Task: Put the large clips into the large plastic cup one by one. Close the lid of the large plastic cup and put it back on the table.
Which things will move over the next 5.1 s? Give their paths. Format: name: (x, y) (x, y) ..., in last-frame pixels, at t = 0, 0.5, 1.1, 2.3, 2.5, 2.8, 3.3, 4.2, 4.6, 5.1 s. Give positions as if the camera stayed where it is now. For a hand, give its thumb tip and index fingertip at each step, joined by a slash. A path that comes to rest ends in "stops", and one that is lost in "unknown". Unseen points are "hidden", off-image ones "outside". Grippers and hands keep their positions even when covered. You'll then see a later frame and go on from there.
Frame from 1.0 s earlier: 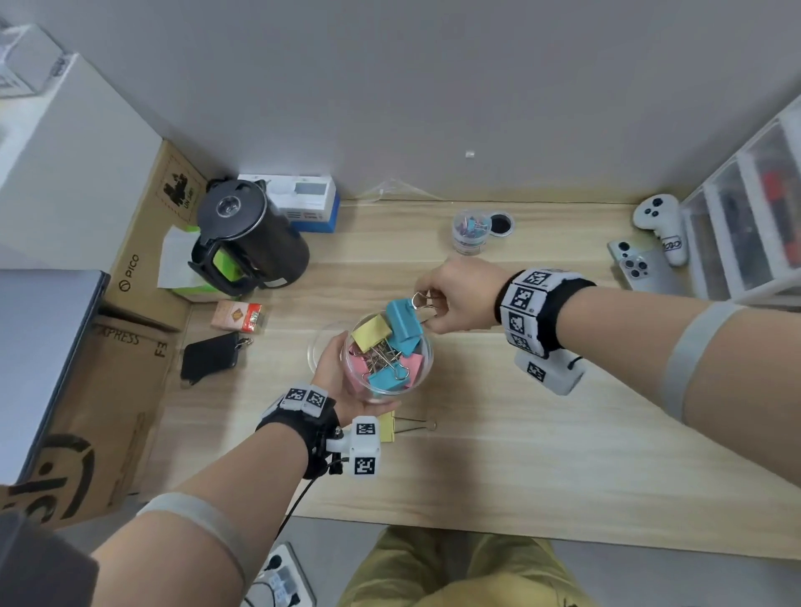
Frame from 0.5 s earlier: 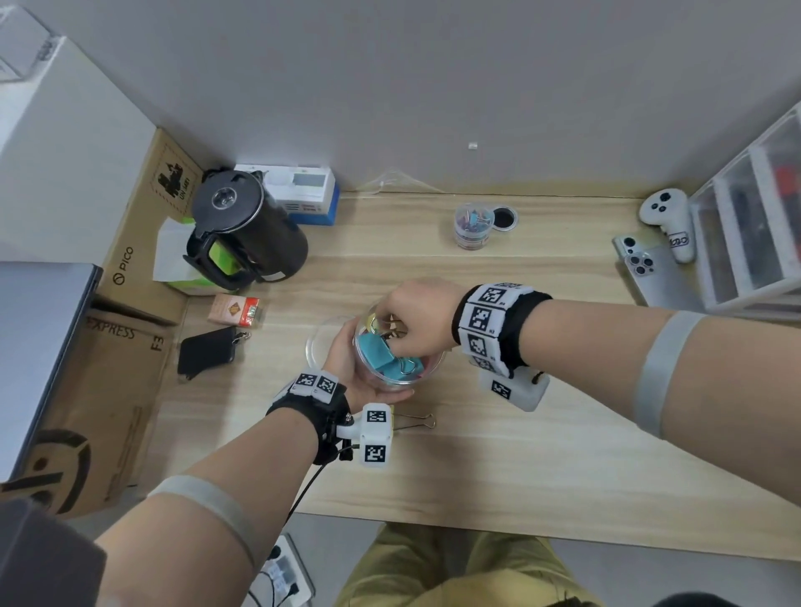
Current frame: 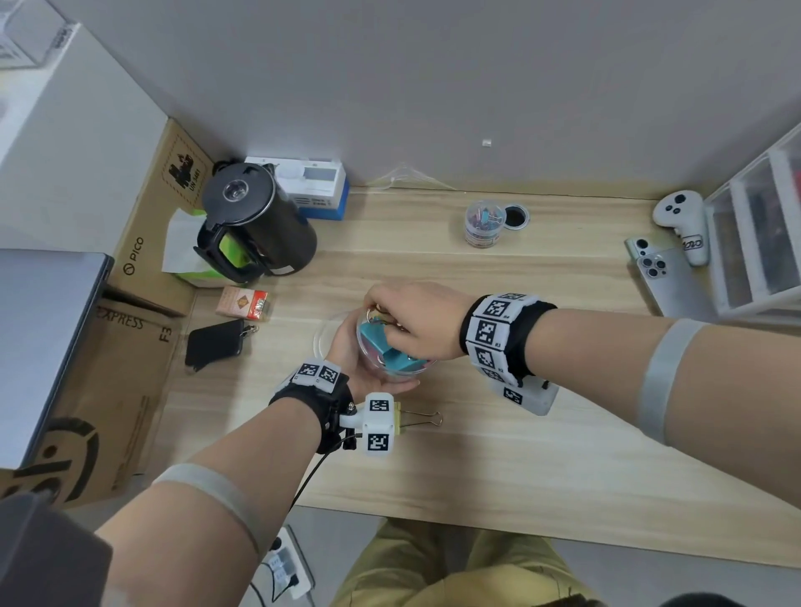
large clear plastic cup: (390, 349) (342, 355) (321, 363) (358, 332) (358, 330) (350, 339) (302, 378) (346, 326) (375, 316) (403, 311)
clear round plastic lid: (338, 339) (338, 339) (338, 339) hidden hidden hidden (350, 345) (345, 313) (379, 301) (411, 296)
large blue binder clip: (374, 337) (320, 362) (301, 372) (339, 334) (340, 332) (334, 348) (282, 393) (335, 334) hidden hidden
large yellow binder clip: (399, 417) (399, 417) (390, 416) (345, 307) (341, 304) (332, 312) (289, 357) (340, 301) (377, 291) (405, 290)
left hand: (376, 308)/(408, 333) (313, 333)/(349, 347) (291, 343)/(327, 357) (341, 298)/(373, 321) (338, 300)/(375, 324) (333, 309)/(366, 329) (276, 359)/(314, 371) (322, 302)/(360, 320) (353, 298)/(390, 311) (387, 298)/(415, 306)
right hand: (384, 326)/(371, 311) (380, 316)/(383, 309) (390, 428)/(383, 393) (346, 330)/(346, 291) (348, 329)/(352, 301) (341, 310)/(350, 299) (361, 375)/(344, 311) (353, 354)/(345, 278) (364, 340)/(395, 266) (388, 325)/(400, 252)

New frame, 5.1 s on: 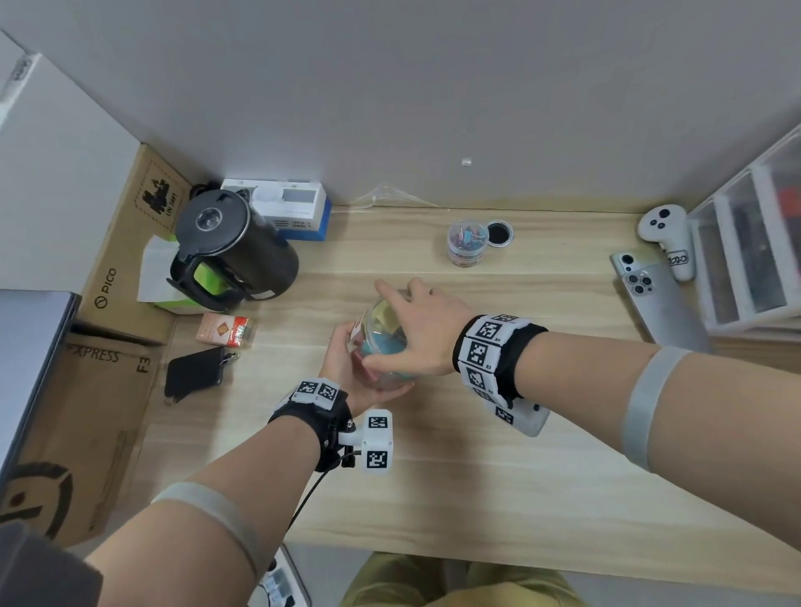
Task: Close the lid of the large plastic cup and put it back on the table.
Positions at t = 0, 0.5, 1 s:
large clear plastic cup: (383, 340) (445, 320) (546, 250)
clear round plastic lid: (389, 327) (454, 308) (551, 243)
large yellow binder clip: (386, 317) (451, 304) (542, 244)
left hand: (367, 325)/(397, 332) (416, 317)/(441, 333) (478, 272)/(466, 231)
right hand: (365, 360)/(378, 280) (433, 339)/(451, 274) (528, 276)/(549, 232)

